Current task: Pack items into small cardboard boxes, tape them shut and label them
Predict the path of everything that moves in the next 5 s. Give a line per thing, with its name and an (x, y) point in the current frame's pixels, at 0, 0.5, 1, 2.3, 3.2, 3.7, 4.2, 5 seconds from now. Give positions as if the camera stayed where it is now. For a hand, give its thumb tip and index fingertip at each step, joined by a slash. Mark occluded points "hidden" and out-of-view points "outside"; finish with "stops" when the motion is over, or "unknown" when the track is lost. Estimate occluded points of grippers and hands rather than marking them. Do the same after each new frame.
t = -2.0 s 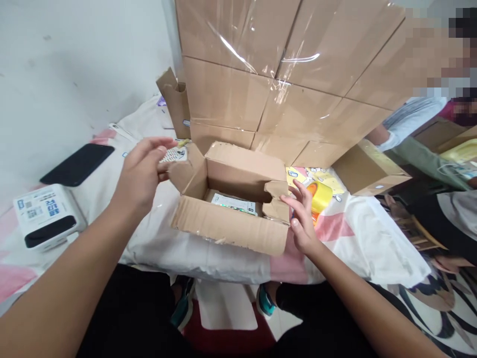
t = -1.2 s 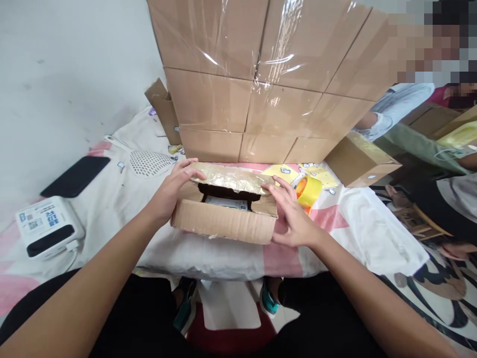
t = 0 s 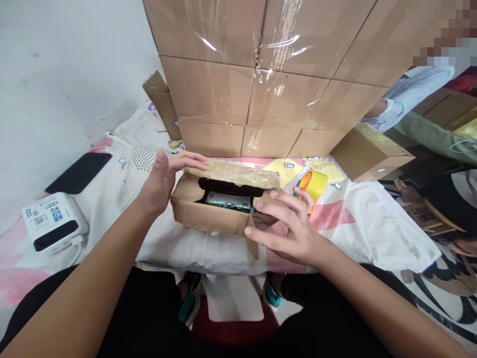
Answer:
cardboard box with old tape on its flaps: (225, 201) (227, 197) (226, 196) (233, 200) (239, 202) (235, 200) (223, 194) (223, 194)
orange and blue tape dispenser with yellow roll: (312, 188) (312, 188) (312, 188) (312, 188) (312, 188) (312, 188) (308, 194) (331, 220)
left hand: (164, 144)/(207, 173) (149, 137)/(188, 158) (196, 170)/(201, 168) (249, 165)/(240, 177) (257, 160)/(236, 167) (246, 178)/(243, 180) (304, 191)/(300, 191) (322, 248)/(316, 233)
right hand: (257, 234)/(246, 238) (265, 188)/(264, 191) (273, 178)/(276, 170) (275, 173)/(275, 170) (277, 181)/(275, 188) (324, 175)/(340, 168) (303, 193)/(303, 182) (334, 198)/(319, 198)

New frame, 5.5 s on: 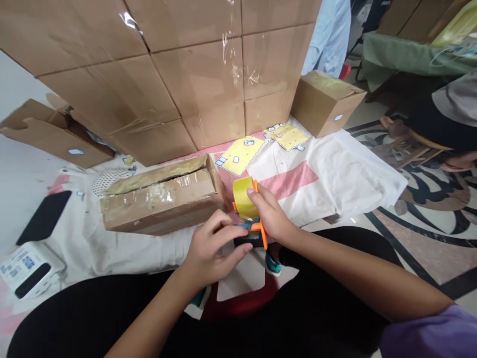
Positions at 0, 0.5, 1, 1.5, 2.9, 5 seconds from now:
orange and blue tape dispenser with yellow roll: (247, 211) (249, 213) (250, 212) (248, 214) (262, 200) hidden
strip of clear tape: hidden hidden hidden hidden (258, 241) (246, 233)
left hand: (247, 242)/(249, 233) (250, 243)/(251, 244) (254, 246)/(254, 243) (255, 243)/(249, 245) (254, 237)/(251, 260) (244, 232)/(235, 253)
right hand: (246, 188)/(243, 195) (246, 195)/(247, 203) (247, 195)/(249, 203) (246, 198)/(247, 206) (276, 185)/(258, 189) unknown

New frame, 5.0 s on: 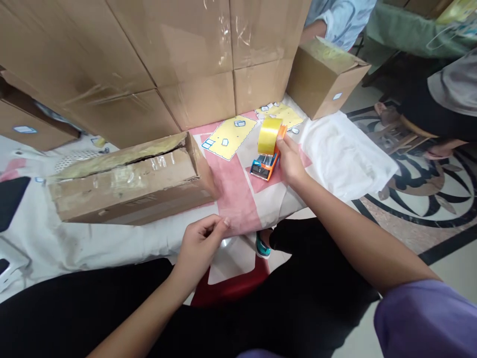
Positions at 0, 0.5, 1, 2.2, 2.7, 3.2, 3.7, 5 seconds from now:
cardboard box with old tape on its flaps: (133, 183) (133, 183) (133, 183) (133, 183) (133, 183) (135, 186) (142, 186) (136, 186)
strip of clear tape: (234, 221) (233, 216) (233, 212) (153, 194) (140, 171) (166, 165) stops
left hand: (231, 220)/(221, 242) (224, 231)/(230, 233) (221, 224)/(220, 245) (124, 212)/(152, 228) (144, 216)/(154, 222) (144, 213)/(145, 180) (154, 213)/(156, 182) (145, 210)/(147, 189)

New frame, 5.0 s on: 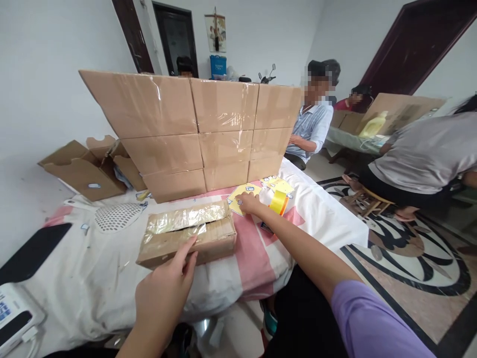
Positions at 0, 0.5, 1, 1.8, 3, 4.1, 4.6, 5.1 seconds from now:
small blue and white sticker label: (239, 202) (237, 199) (250, 196) (212, 287) (208, 281) (199, 279) (186, 289) (215, 265)
left hand: (189, 255)/(189, 237) (188, 262)/(190, 238) (197, 260)/(198, 245) (202, 291)/(211, 294) (194, 284)/(198, 284) (189, 281)/(195, 280) (182, 294)/(191, 292) (205, 280)/(216, 269)
right hand: (239, 205)/(237, 199) (236, 205)/(237, 203) (245, 198)/(246, 197) (213, 285)/(214, 297) (216, 281)/(217, 291) (238, 197)/(240, 204) (239, 199)/(244, 198) (227, 237)/(240, 250)

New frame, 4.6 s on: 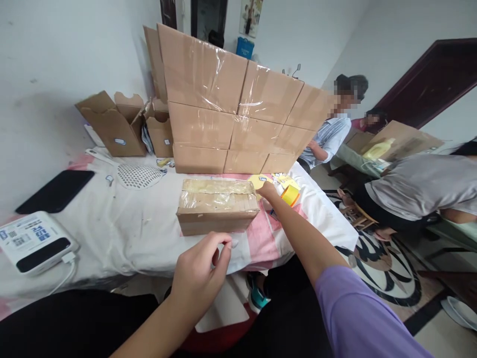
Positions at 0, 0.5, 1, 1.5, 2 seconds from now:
small blue and white sticker label: (230, 243) (246, 233) (257, 237) (250, 209) (249, 207)
left hand: (228, 245)/(232, 246) (236, 242)/(248, 235) (249, 248)/(262, 241) (232, 234)/(243, 216) (233, 237)/(241, 220)
right hand: (255, 187)/(259, 187) (255, 213)/(265, 226) (260, 234)/(265, 242) (253, 210)/(248, 213) (251, 215)/(243, 212)

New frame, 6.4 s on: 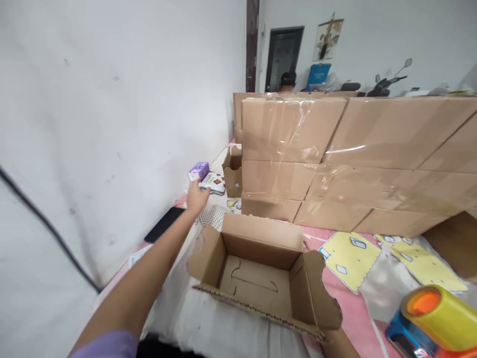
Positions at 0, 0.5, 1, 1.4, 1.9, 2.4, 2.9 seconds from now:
cardboard box with notched flaps: hidden hidden (261, 263) (262, 279) (274, 300) (283, 349) (287, 312)
purple tissue pack: (199, 172) (209, 167) (233, 218) outside outside outside hidden
left hand: (208, 186)/(200, 180) (205, 173)/(196, 169) unknown

